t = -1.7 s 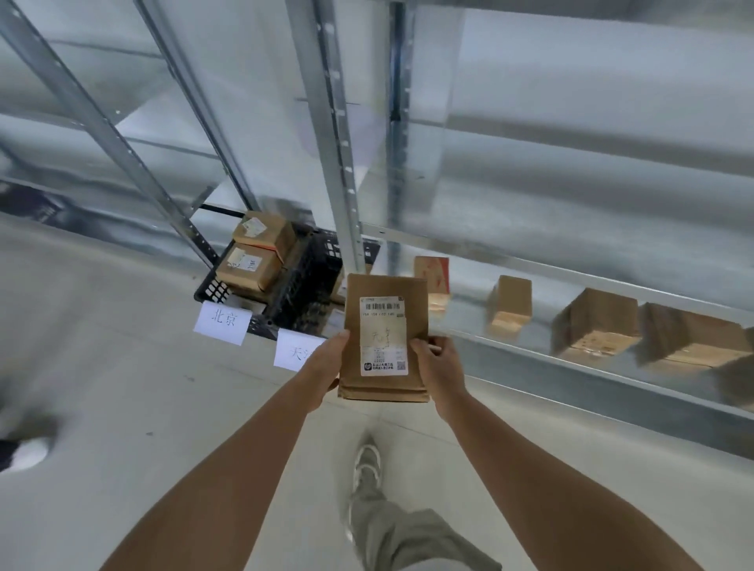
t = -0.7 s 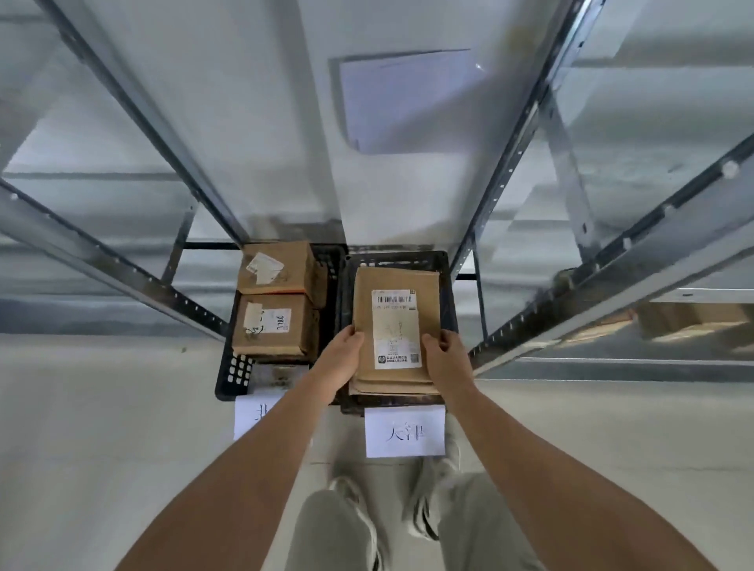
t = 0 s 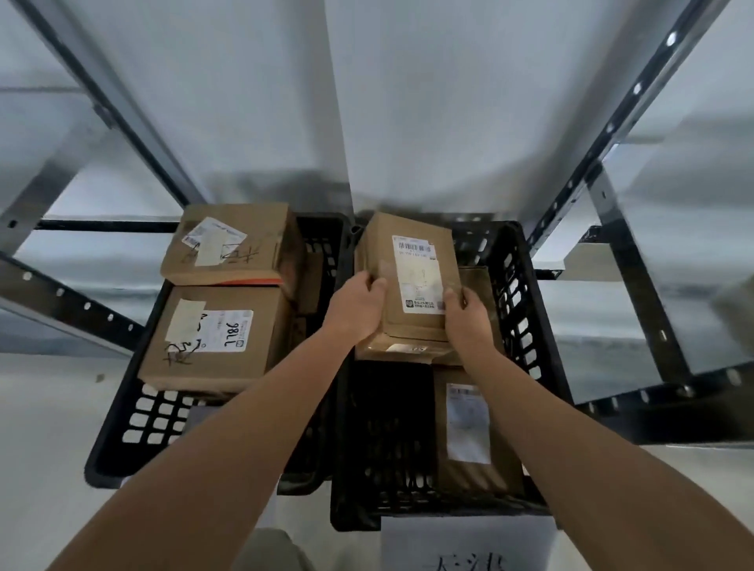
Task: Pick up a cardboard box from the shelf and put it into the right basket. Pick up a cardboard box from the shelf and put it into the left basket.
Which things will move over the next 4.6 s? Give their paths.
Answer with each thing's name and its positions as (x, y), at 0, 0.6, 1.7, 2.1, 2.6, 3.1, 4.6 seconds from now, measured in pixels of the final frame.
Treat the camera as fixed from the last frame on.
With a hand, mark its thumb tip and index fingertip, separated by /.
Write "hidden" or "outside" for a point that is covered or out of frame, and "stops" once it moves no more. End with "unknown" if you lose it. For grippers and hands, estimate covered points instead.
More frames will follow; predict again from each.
cardboard box with white barcode label: (410, 283) (408, 301) (395, 304) (394, 310) (394, 312) (395, 312) hidden
left hand: (380, 275)/(381, 282) (382, 307)/(384, 281) (386, 339)/(383, 289) (385, 345)/(380, 296) (383, 345)/(380, 300) (386, 340)/(384, 305) unknown
right hand: (449, 286)/(453, 286) (440, 304)/(445, 305) (407, 351)/(410, 293) (401, 356)/(408, 299) (400, 346)/(408, 302) (408, 343)/(403, 308) unknown

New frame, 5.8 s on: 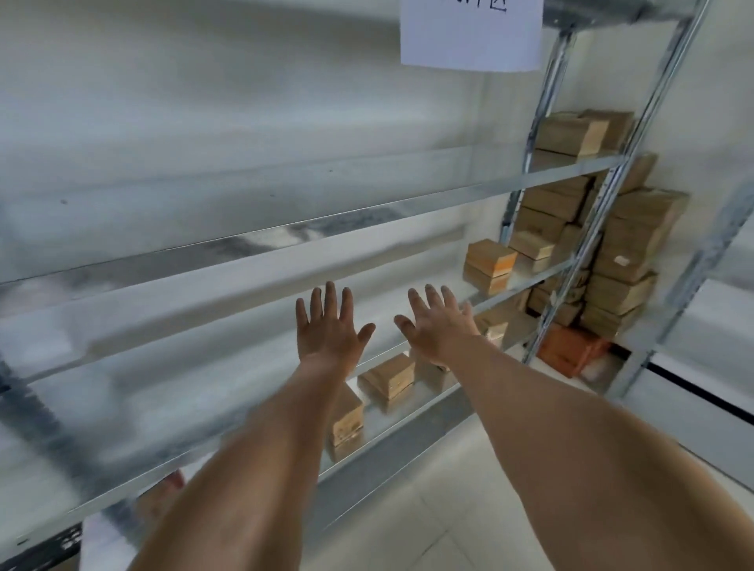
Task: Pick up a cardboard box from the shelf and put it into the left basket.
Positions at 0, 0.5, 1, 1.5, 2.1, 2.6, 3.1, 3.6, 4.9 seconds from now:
small cardboard box with orange tape: (490, 258) (490, 258) (490, 258) (490, 258) (489, 255) (493, 254) (498, 244) (495, 244) (502, 239)
left hand: (371, 318)/(346, 283) (471, 281)/(451, 259) (509, 259)/(491, 241) (502, 247)/(482, 244) (497, 249)/(484, 256) (503, 258)/(496, 258) (516, 249)/(504, 250) (510, 250)/(502, 246) (516, 241)/(506, 243)
right hand: (398, 314)/(412, 285) (488, 274)/(490, 258) (521, 256)/(516, 248) (522, 245)/(519, 240) (513, 244)/(507, 242) (517, 248)/(517, 252) (525, 239)/(520, 242) (524, 238)/(517, 241) (530, 226)/(521, 234)

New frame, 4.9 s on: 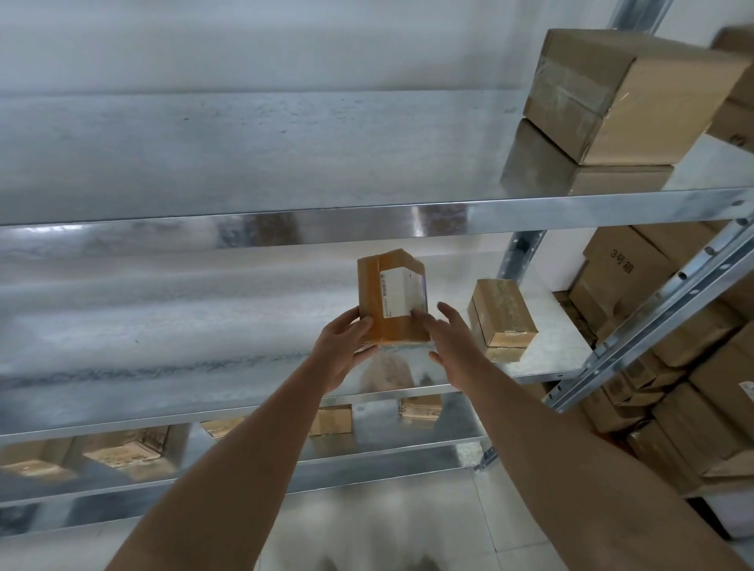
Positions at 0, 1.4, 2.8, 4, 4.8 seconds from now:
small cardboard box with orange tape: (392, 297) (388, 311) (149, 501) outside outside
left hand: (371, 321)/(371, 314) (376, 346)/(344, 293) (47, 544)/(71, 547) outside outside
right hand: (414, 302)/(425, 302) (415, 322)/(425, 297) (197, 516)/(186, 493) outside outside

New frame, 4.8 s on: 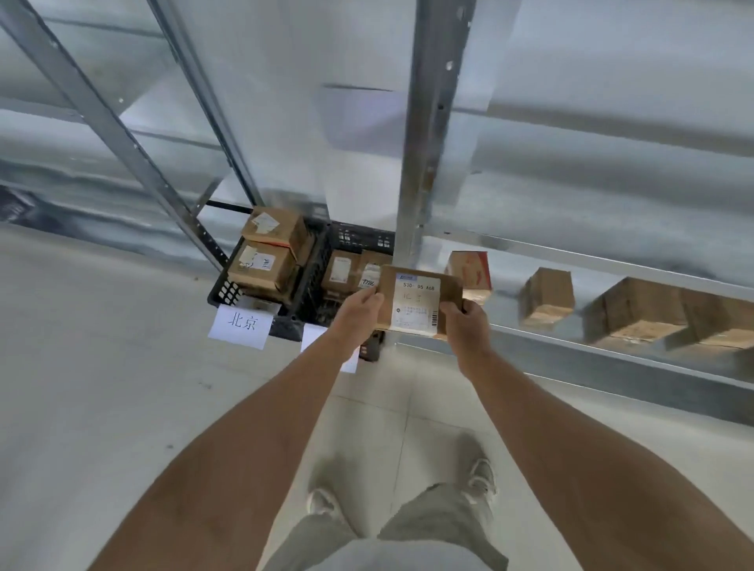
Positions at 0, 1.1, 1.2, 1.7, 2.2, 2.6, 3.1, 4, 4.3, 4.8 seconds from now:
small cardboard box with orange tape: (417, 303) (246, 253) (238, 257) (240, 286) (243, 295) (244, 300) (248, 298) hidden hidden hidden
left hand: (378, 299)/(395, 302) (218, 243)/(230, 247) (213, 245)/(224, 251) (229, 283)/(232, 280) (228, 298)/(233, 279) (233, 304)/(235, 303) (241, 294)/(242, 288) (201, 66)/(193, 16) (243, 69)/outside (585, 160)/(607, 69)
right hand: (447, 311)/(441, 305) (261, 257)/(268, 259) (251, 261)/(259, 263) (249, 287)/(250, 289) (253, 302)/(256, 304) (256, 305)/(257, 309) (261, 294)/(264, 299) (232, 91)/(258, 53) (280, 63)/outside (633, 164)/(728, 111)

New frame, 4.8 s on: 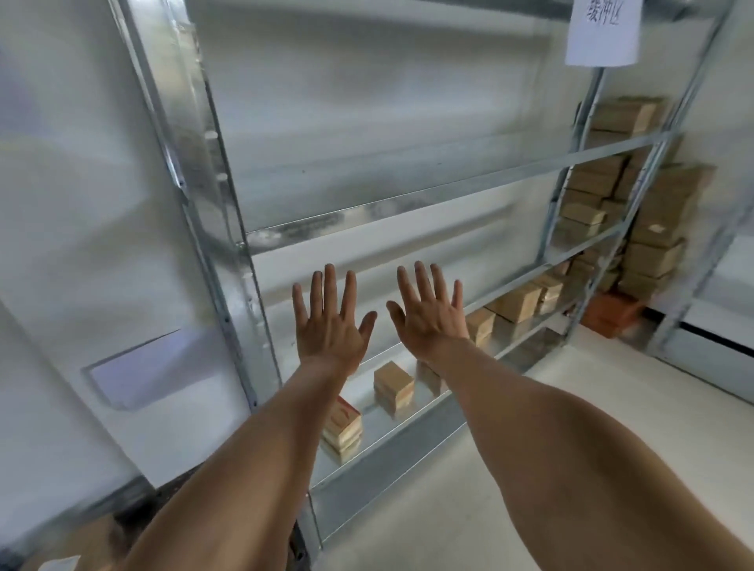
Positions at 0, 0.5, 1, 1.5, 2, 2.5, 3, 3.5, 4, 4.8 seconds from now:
taped cardboard box with bluish-white label: (623, 115) (623, 115) (623, 115) (623, 115) (623, 115) (623, 115) (623, 118) (610, 113) (601, 108) (600, 103)
left hand: (373, 309)/(348, 269) (468, 246)/(450, 220) (557, 214)/(539, 195) (594, 189)/(577, 175) (620, 174)/(604, 162) (670, 158)/(655, 146) (662, 111)/(655, 94) (650, 101)/(637, 101) (632, 115)/(620, 109) (630, 112)/(617, 107)
right hand: (391, 298)/(403, 263) (482, 237)/(489, 217) (573, 207)/(572, 193) (603, 185)/(602, 174) (631, 165)/(629, 155) (674, 142)/(668, 134) (667, 110)/(663, 101) (658, 99)/(642, 108) (641, 110)/(637, 109) (648, 104)/(638, 108)

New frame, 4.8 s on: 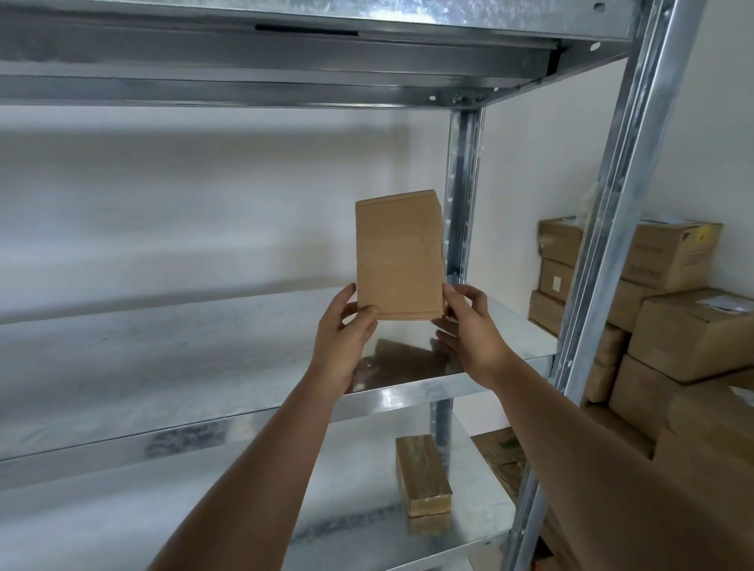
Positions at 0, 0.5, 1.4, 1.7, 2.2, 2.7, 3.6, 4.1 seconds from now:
taped cardboard box with bluish-white label: (399, 255) (405, 261) (403, 252) (402, 261) (402, 264) (408, 265) (371, 388) outside
left hand: (372, 306)/(355, 285) (396, 303)/(381, 285) (372, 297)/(374, 292) (358, 302)/(359, 285) (377, 297)/(375, 277) (377, 297)/(373, 279) (280, 568)/(296, 481) outside
right hand: (444, 284)/(447, 285) (428, 298)/(432, 286) (439, 287)/(446, 278) (431, 296)/(432, 288) (423, 301)/(435, 291) (422, 303)/(434, 282) (395, 551)/(396, 507) outside

